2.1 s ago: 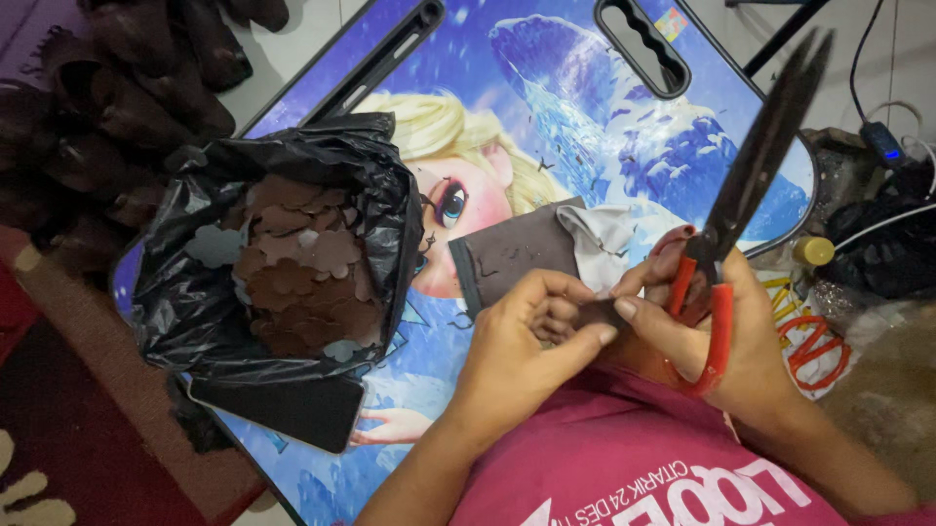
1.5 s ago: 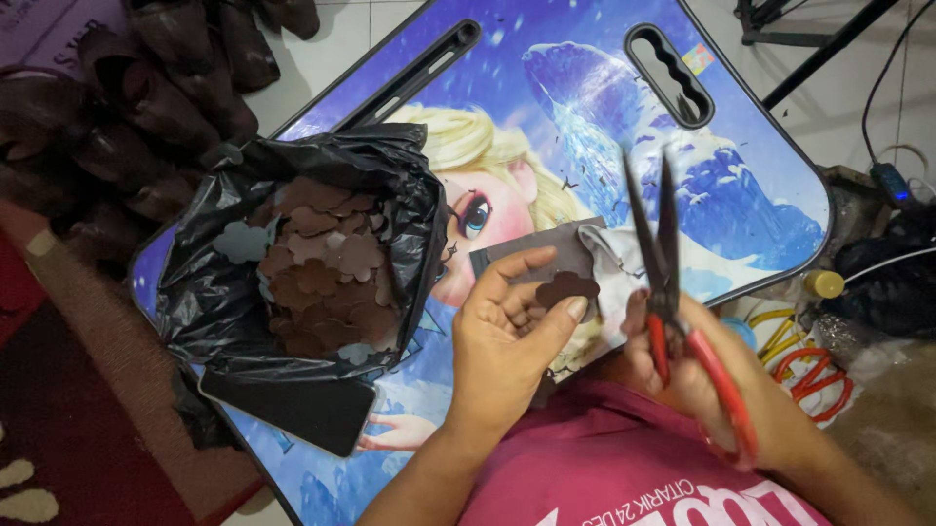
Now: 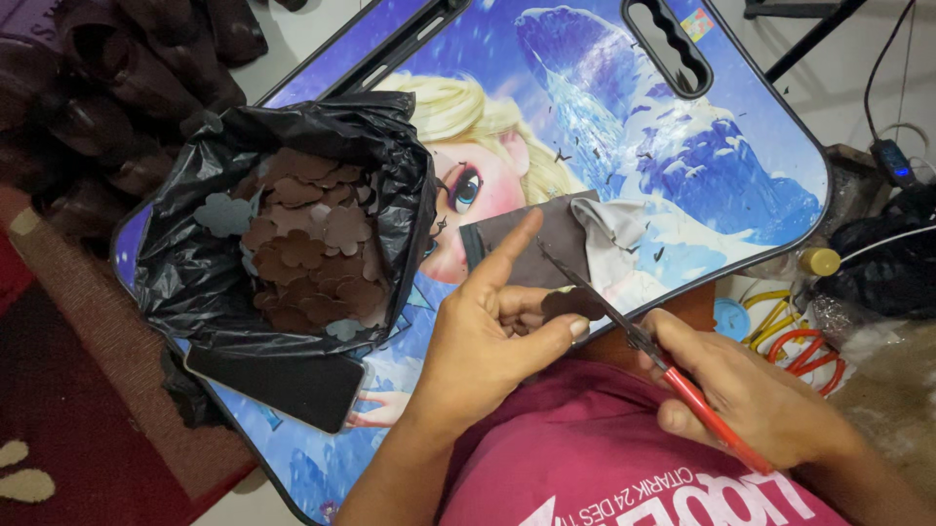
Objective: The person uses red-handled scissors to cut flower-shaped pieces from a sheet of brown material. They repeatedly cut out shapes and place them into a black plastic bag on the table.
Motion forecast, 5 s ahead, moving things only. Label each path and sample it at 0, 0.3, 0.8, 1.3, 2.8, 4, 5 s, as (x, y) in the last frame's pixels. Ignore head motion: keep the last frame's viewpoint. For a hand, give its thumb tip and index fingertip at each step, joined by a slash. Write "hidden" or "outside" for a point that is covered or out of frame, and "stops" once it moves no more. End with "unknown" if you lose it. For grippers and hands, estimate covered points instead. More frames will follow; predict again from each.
red-handled scissors: (648, 348) (649, 349) (651, 356) (645, 352) (637, 349) (634, 341) (628, 331)
brown flower-shaped cutout: (572, 307) (570, 301) (570, 298) (563, 290) (575, 296) (571, 292) (590, 298)
left hand: (575, 326)/(533, 220) (568, 319)/(531, 218) (555, 306)/(517, 214) (561, 305)/(509, 213) (569, 311)/(529, 218) (571, 309)/(537, 222) (593, 320)/(577, 265)
right hand: (650, 418)/(640, 351) (648, 415)/(648, 362) (645, 415)/(649, 359) (650, 411)/(646, 364) (645, 412)/(632, 322) (643, 406)/(626, 346) (634, 392)/(605, 303)

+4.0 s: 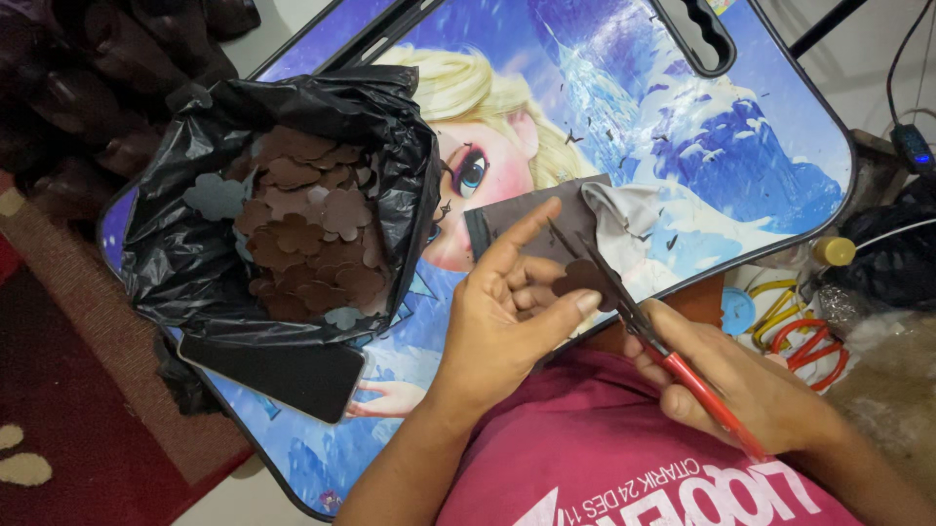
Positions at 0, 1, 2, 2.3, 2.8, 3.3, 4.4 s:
red-handled scissors: (648, 335) (644, 325) (651, 325) (662, 314) (655, 310) (756, 245) (644, 349)
brown flower-shaped cutout: (586, 285) (606, 291) (600, 288) (588, 276) (565, 267) (606, 291) (594, 321)
left hand: (587, 303)/(550, 210) (610, 314)/(592, 256) (604, 308)/(585, 255) (582, 280)/(597, 260) (556, 277)/(539, 222) (598, 320)/(583, 258) (589, 327)/(571, 254)
right hand: (657, 402)/(638, 340) (650, 389)/(619, 295) (651, 387)/(645, 340) (662, 379)/(653, 340) (648, 373)/(636, 332) (649, 299)/(683, 263) (646, 411)/(620, 336)

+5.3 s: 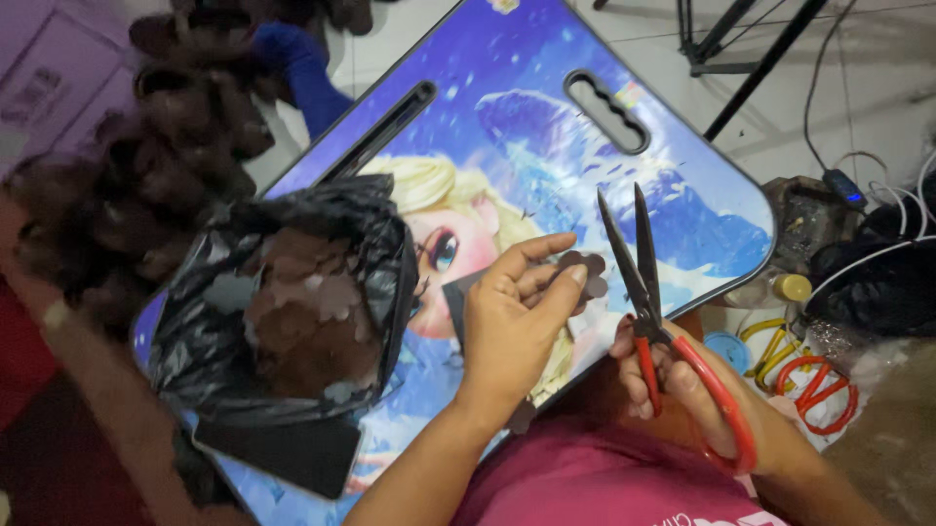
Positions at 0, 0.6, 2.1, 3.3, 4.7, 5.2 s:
red-handled scissors: (652, 324) (652, 320) (657, 351) (656, 359) stops
brown flower-shaped cutout: (582, 276) (597, 267) (607, 309) (583, 314) stops
left hand: (576, 275)/(575, 240) (592, 267)/(577, 215) (602, 315)/(575, 254) (578, 316)/(554, 249) (594, 326)/(553, 246) (591, 328)/(553, 248)
right hand: (664, 367)/(615, 349) (651, 379)/(639, 344) (660, 409)/(647, 367) (655, 409)/(653, 381) (671, 419)/(647, 358) (674, 423)/(645, 362)

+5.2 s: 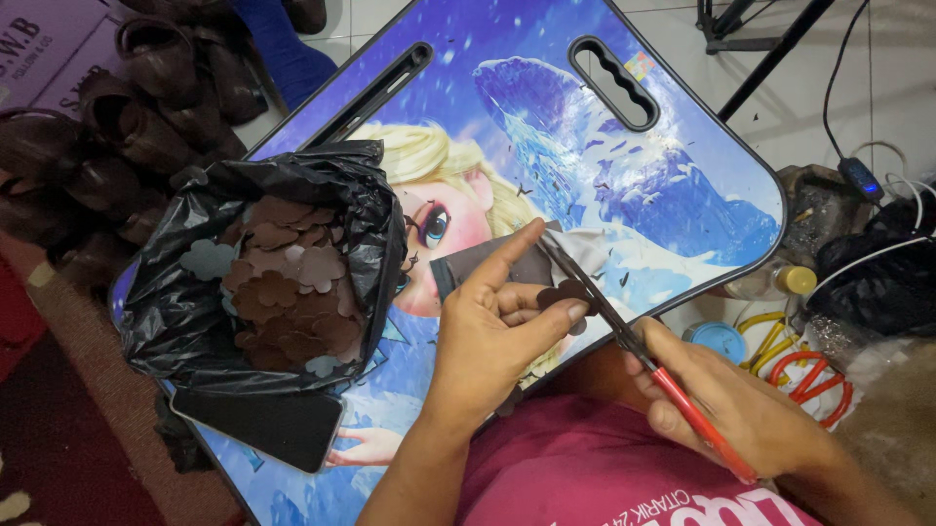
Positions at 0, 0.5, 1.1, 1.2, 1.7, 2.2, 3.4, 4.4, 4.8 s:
red-handled scissors: (639, 349) (643, 350) (646, 337) (653, 328) (712, 275) (653, 312) (635, 346) (737, 248) (629, 340)
brown flower-shaped cutout: (566, 302) (564, 301) (564, 296) (565, 296) (595, 320) (563, 286) (568, 300) (590, 285) (558, 273)
left hand: (572, 313)/(539, 227) (564, 308)/(527, 225) (563, 298)/(529, 219) (563, 301)/(534, 224) (591, 326)/(574, 252) (560, 291)/(552, 251) (566, 305)/(552, 272) (588, 307)/(570, 260) (551, 290)/(544, 262)
right hand: (653, 414)/(629, 350) (657, 416)/(645, 364) (658, 395)/(630, 353) (676, 386)/(628, 347) (634, 330)/(664, 292) (652, 374)/(630, 330) (622, 393)/(632, 369) (632, 295)/(671, 267) (625, 399)/(599, 332)

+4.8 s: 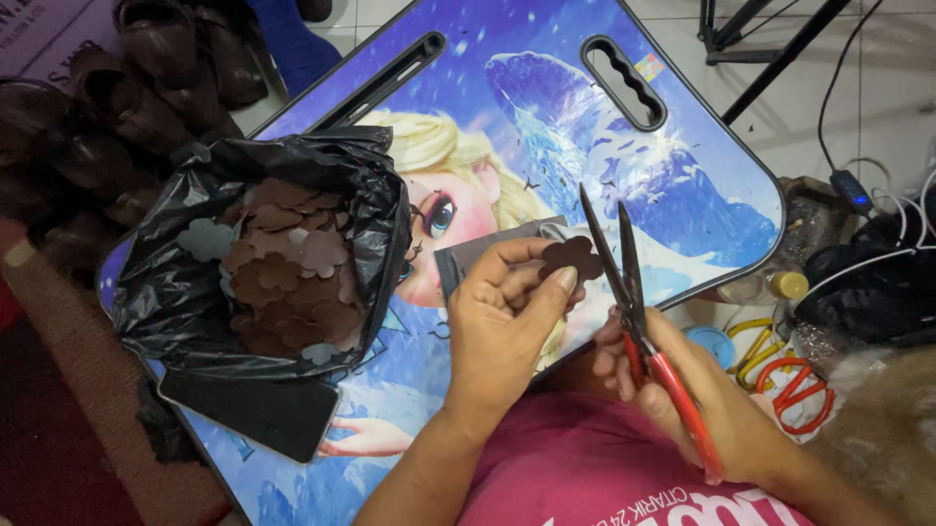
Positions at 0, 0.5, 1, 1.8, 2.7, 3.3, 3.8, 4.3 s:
brown flower-shaped cutout: (570, 262) (584, 274) (589, 274) (587, 271) (572, 268) (572, 269) (582, 277) (578, 277)
left hand: (564, 278)/(557, 251) (577, 293)/(571, 255) (580, 293)/(574, 253) (581, 293)/(572, 251) (561, 279)/(550, 236) (574, 283)/(548, 229) (578, 293)/(549, 231) (575, 293)/(544, 231)
right hand: (634, 387)/(606, 323) (621, 387)/(607, 332) (628, 390)/(607, 329) (628, 387)/(614, 343) (625, 400)/(631, 358) (631, 390)/(624, 352) (634, 398)/(625, 351) (641, 398)/(625, 336)

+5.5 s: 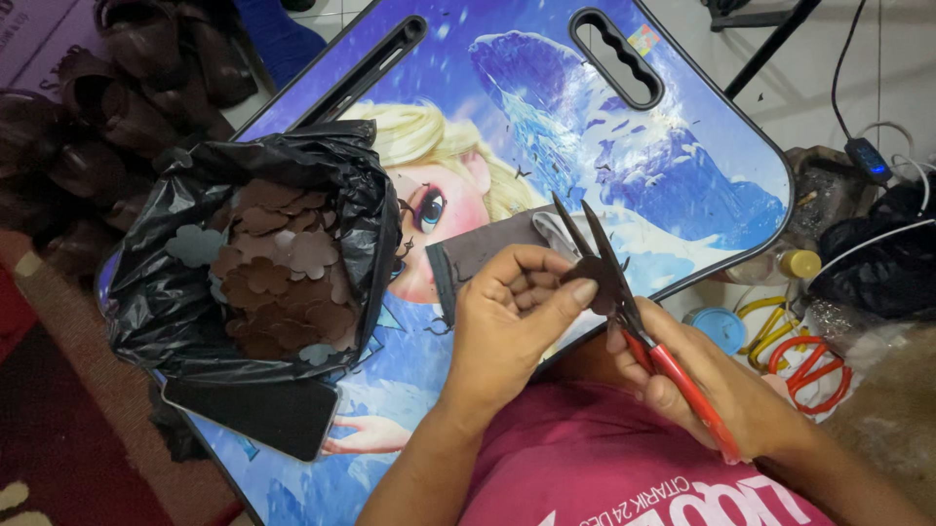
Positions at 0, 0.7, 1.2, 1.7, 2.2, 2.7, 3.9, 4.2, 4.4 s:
red-handled scissors: (638, 329) (639, 326) (649, 325) (756, 214) (710, 225) (656, 292) (634, 330) stops
brown flower-shaped cutout: (592, 283) (591, 287) (585, 285) (604, 303) (597, 289) (561, 261) (569, 279) stops
left hand: (581, 290)/(569, 267) (588, 298)/(578, 266) (581, 296)/(574, 263) (598, 314)/(588, 279) (575, 281)/(557, 238) (557, 273)/(552, 247) (566, 293)/(547, 237) stops
right hand: (650, 390)/(605, 329) (629, 385)/(629, 347) (631, 374)/(652, 336) (664, 254)/(704, 226) (622, 285)/(656, 242) (654, 357)/(625, 300) (644, 398)/(616, 338) (643, 396)/(619, 339) (639, 395)/(622, 342)

